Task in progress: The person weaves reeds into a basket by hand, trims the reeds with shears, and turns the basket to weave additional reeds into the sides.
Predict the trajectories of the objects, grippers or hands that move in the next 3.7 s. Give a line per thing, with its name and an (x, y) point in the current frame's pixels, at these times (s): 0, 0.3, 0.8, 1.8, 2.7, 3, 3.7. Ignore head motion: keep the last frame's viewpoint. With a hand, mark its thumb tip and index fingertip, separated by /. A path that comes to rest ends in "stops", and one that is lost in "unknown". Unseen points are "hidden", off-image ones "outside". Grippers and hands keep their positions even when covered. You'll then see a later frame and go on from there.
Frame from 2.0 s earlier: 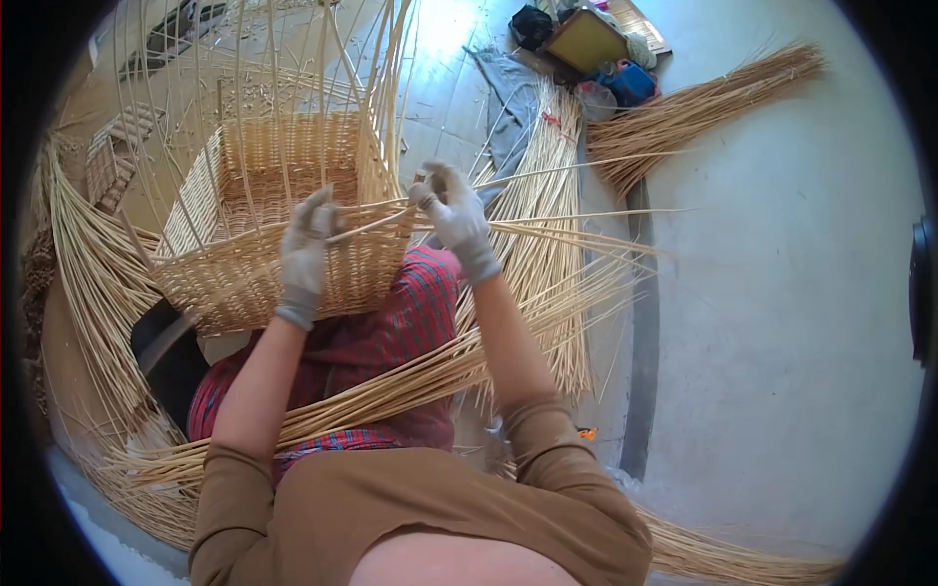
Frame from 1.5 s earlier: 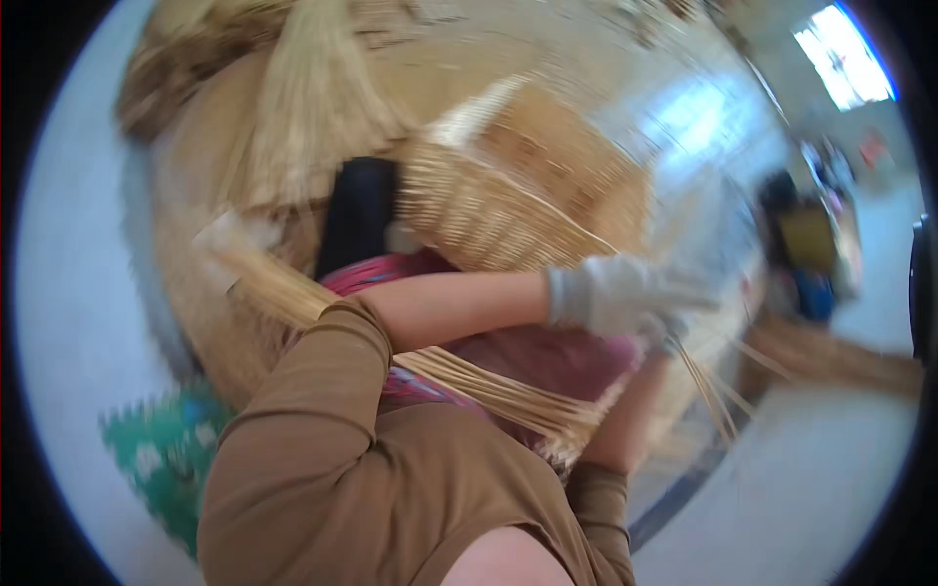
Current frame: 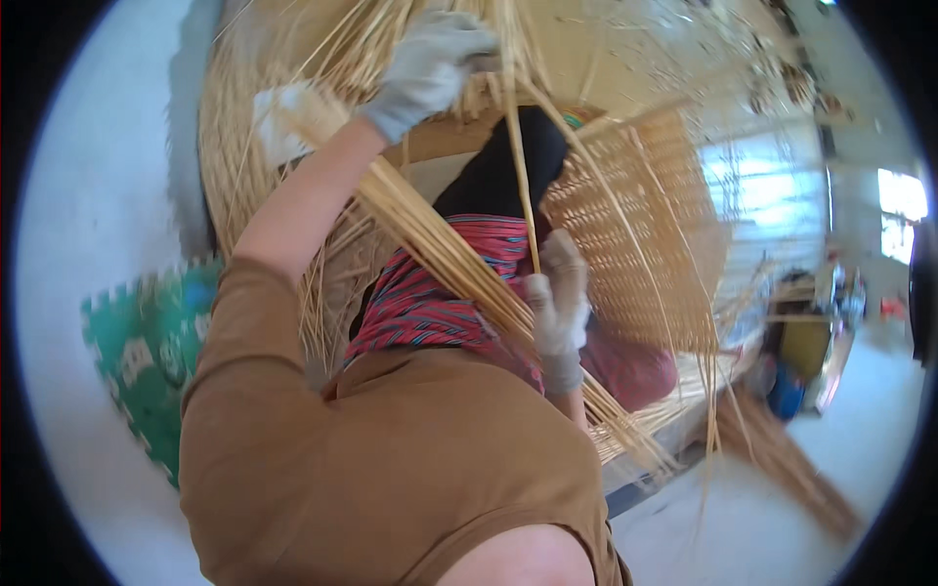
woven rectangular reed basket: (638, 234) (638, 234) (638, 234) (649, 216) (661, 216) (652, 218) (648, 218)
long single reed: (623, 220) (591, 136) (575, 360) (525, 394) (711, 287) (714, 289) (714, 276)
long single reed: (529, 227) (487, 244) (584, 218) stops
left hand: (481, 42)/(484, 39) outside (574, 86)/(575, 52) (581, 127)/(620, 104) (640, 61)/(631, 111) (611, 151)/(615, 126) (628, 153)/(611, 122)
right hand: (542, 280)/(554, 248) (531, 317)/(527, 284) (582, 191)/(571, 155) (531, 154)/(538, 161) (649, 206)/(658, 220) (656, 199)/(675, 202) (678, 226)/(673, 222)

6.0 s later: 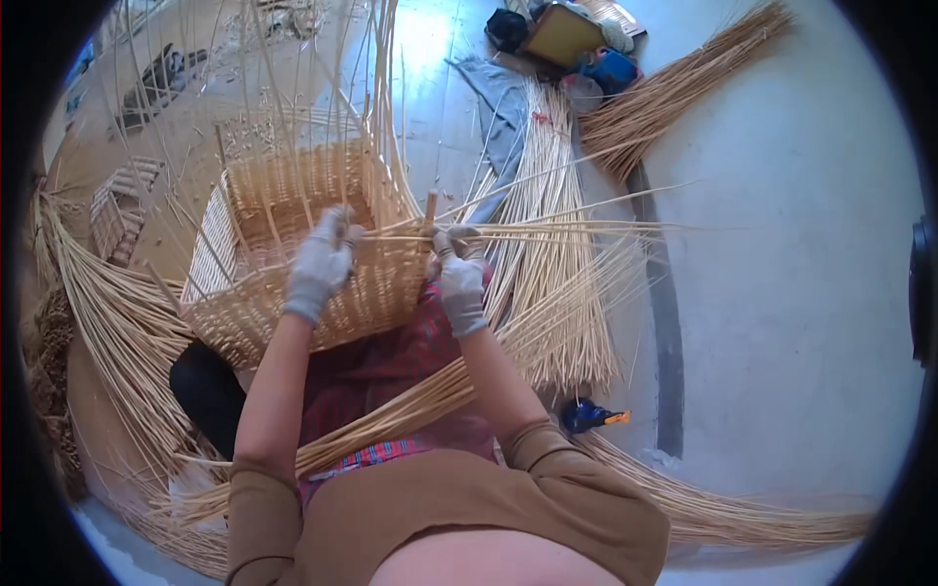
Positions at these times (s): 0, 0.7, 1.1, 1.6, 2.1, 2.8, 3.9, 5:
woven rectangular reed basket: (308, 249) (339, 238) (315, 254) (319, 229) (284, 273) (299, 256) (335, 258) (320, 252)
left hand: (336, 229)/(338, 231) (249, 257)/(236, 235) (176, 246)/(189, 262) (280, 257)/(278, 275) (393, 231)/(380, 198) (397, 195)/(407, 177) (425, 232)/(424, 182) (440, 245)/(429, 206)
right hand: (437, 236)/(440, 231) (332, 358)/(334, 355) (328, 360)/(317, 347) (343, 290)/(334, 287) (386, 282)/(367, 297) (426, 261)/(406, 263) (452, 178)/(445, 181) (462, 220)/(465, 210)

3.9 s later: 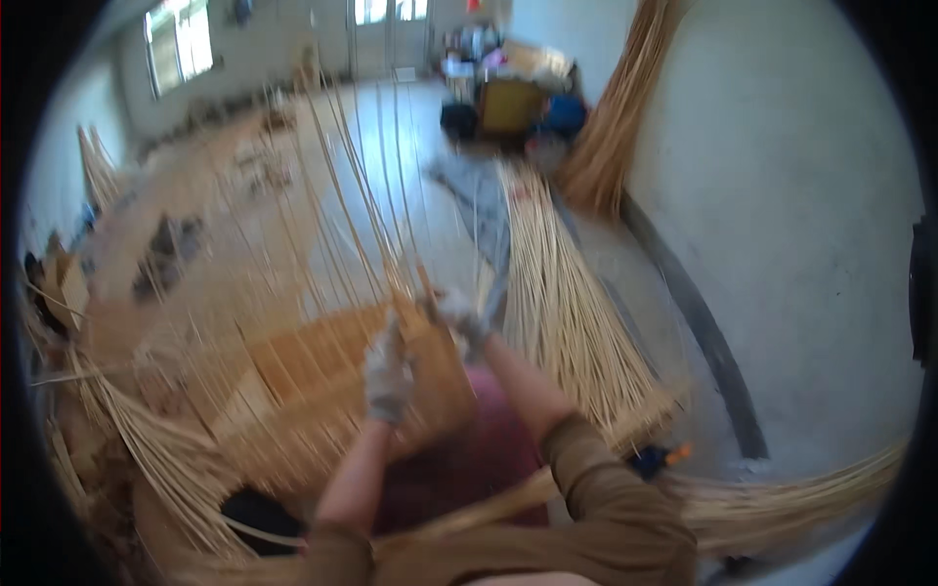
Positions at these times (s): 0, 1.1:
left hand: (413, 354)/(394, 312) (428, 362)/(406, 331)
right hand: (424, 297)/(421, 301) (448, 330)/(449, 320)

